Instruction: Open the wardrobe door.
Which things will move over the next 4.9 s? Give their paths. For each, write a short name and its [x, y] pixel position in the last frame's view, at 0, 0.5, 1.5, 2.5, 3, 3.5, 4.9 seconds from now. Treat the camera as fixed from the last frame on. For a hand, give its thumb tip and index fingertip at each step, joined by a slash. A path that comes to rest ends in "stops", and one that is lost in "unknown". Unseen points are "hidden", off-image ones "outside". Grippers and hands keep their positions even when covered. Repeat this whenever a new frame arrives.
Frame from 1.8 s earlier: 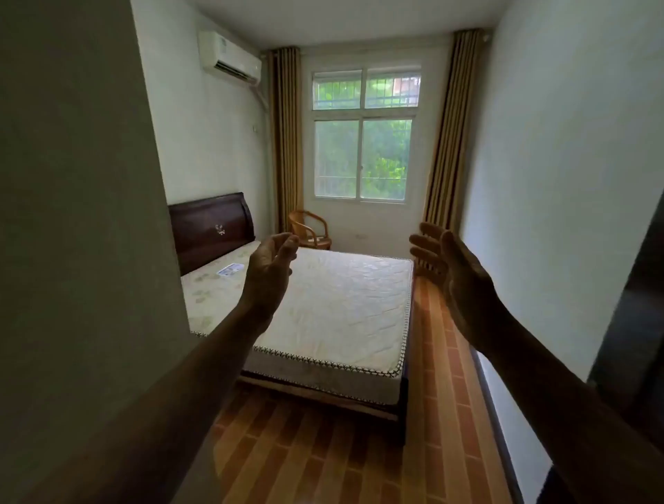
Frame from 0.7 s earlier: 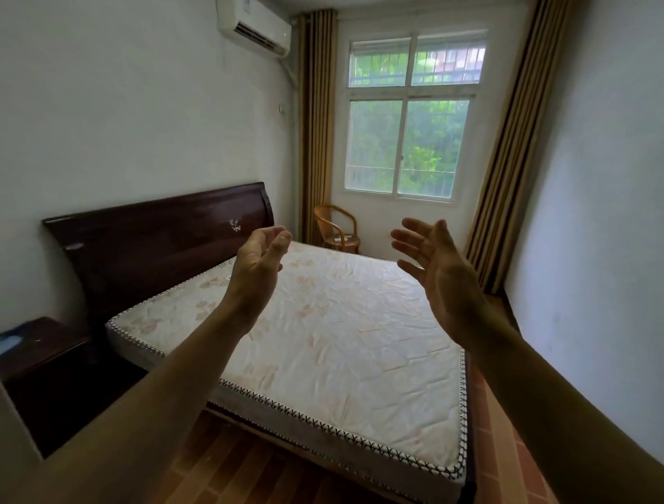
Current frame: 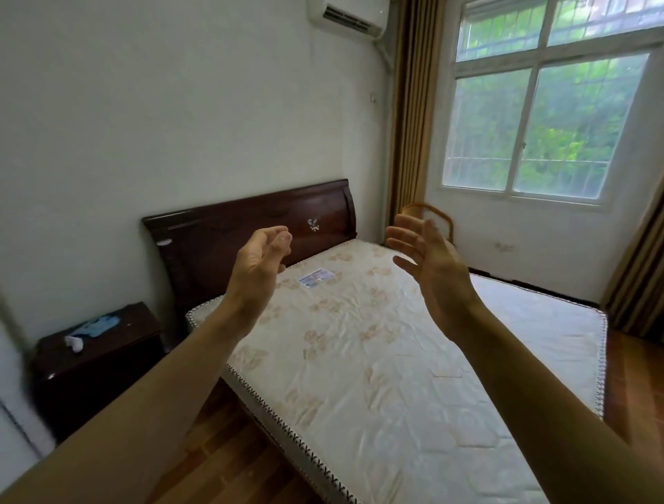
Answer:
left hand: [286, 234]/[293, 230] [237, 214]/[242, 212] [91, 214]/[90, 216] outside outside outside outside
right hand: [428, 218]/[393, 217] [336, 196]/[315, 199] [155, 194]/[134, 201] outside outside outside outside

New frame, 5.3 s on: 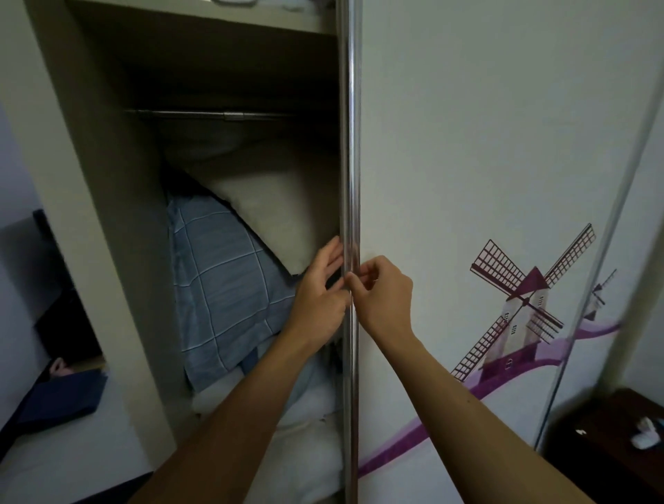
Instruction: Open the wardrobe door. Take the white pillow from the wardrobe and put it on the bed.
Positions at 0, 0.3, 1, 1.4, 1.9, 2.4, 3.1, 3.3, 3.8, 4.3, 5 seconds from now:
sliding wardrobe door with large windmill print: [477, 229] [511, 229] [555, 201] [583, 198] [603, 191] [615, 198] [625, 194] [649, 144] stops
left hand: [350, 294]/[344, 239] [391, 280]/[387, 236] [463, 267]/[468, 224] [488, 261]/[496, 219] [512, 259]/[517, 218] [526, 257]/[530, 216] [531, 236]/[527, 207] [500, 212]/[491, 191] [381, 196]/[373, 180] [299, 180]/[293, 169] [263, 209]/[247, 204]
right hand: [348, 274]/[356, 275] [389, 265]/[397, 269] [466, 248]/[472, 254] [497, 243]/[502, 247] [518, 237]/[523, 241] [532, 234]/[537, 239] [543, 223]/[543, 218] [515, 205]/[507, 207] [414, 183]/[405, 185] [350, 165]/[346, 165] [349, 195]/[371, 190]

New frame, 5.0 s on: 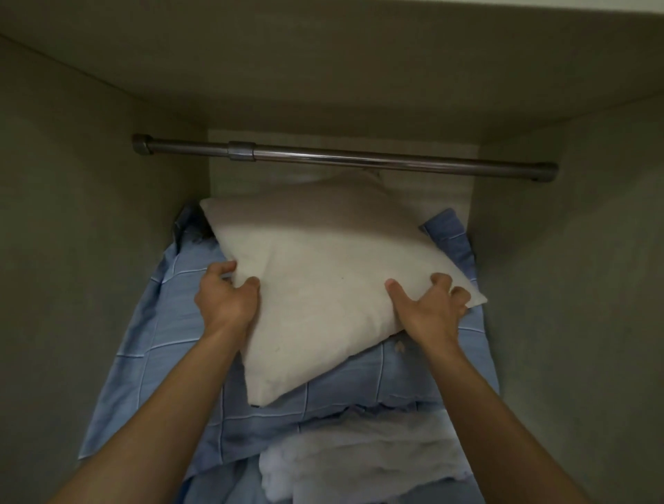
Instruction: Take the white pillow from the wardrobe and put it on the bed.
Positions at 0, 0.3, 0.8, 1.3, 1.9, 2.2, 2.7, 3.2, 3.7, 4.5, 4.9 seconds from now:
white square pillow: [332, 270] [334, 276] [336, 289] [331, 338] outside hidden hidden hidden hidden hidden hidden
left hand: [252, 278]/[236, 267] [255, 278]/[234, 268] [272, 302]/[265, 269] [244, 330]/[243, 292] [335, 462]/[339, 374] unknown
right hand: [388, 280]/[434, 274] [396, 285]/[444, 300] [416, 302]/[442, 289] [421, 350]/[466, 328] outside unknown

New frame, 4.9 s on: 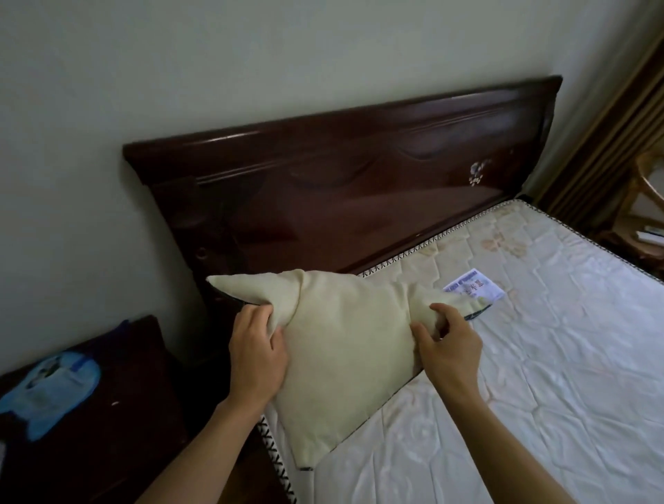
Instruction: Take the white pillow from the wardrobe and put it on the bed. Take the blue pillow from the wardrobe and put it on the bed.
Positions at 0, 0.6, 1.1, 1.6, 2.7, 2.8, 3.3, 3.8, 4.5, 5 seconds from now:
white square pillow: [348, 348] [338, 356] [333, 363] [330, 361] [335, 365] [334, 364] [336, 365] [332, 360] stops
left hand: [279, 327]/[275, 310] [293, 346]/[291, 337] [294, 376]/[285, 373] [306, 334]/[296, 318] [308, 344]/[295, 330] [308, 351]/[291, 337] [307, 345]/[289, 332] [304, 323]/[292, 317] [288, 168]/[287, 162] [268, 140]/[280, 140]
right hand: [414, 324]/[429, 305] [386, 347]/[392, 333] [375, 378]/[387, 369] [327, 343]/[339, 318] [332, 349]/[346, 321] [331, 350]/[344, 320] [332, 347]/[345, 318] [333, 322]/[352, 299] [374, 151]/[369, 153] [454, 120]/[422, 122]

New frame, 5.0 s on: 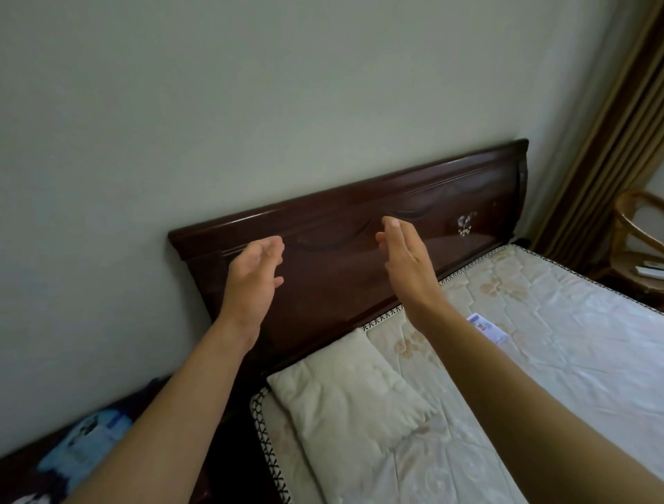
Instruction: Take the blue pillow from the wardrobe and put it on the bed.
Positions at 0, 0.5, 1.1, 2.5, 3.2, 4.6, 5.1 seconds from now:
left hand: [276, 241]/[284, 237] [188, 356]/[216, 339] unknown
right hand: [391, 221]/[377, 218] [429, 298]/[383, 279] unknown

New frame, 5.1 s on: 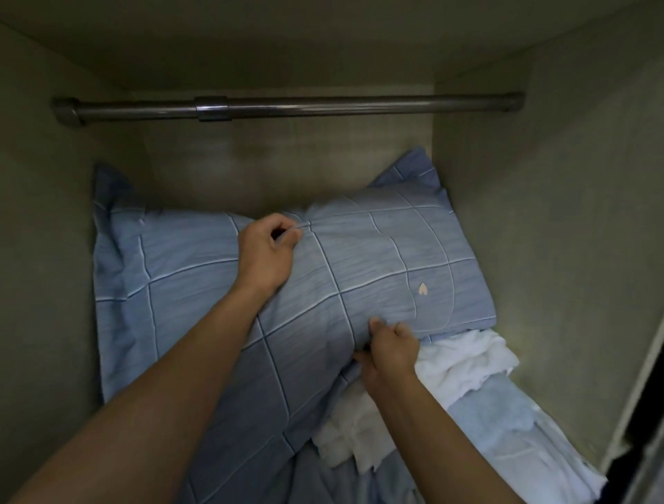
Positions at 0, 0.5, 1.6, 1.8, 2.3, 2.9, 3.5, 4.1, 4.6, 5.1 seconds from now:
blue checked pillow: [301, 307] [327, 344] outside outside hidden hidden hidden hidden hidden hidden
left hand: [299, 230]/[299, 233] [314, 248]/[316, 250] [345, 431]/[341, 430] outside unknown
right hand: [367, 320]/[371, 326] [400, 349]/[410, 375] unknown

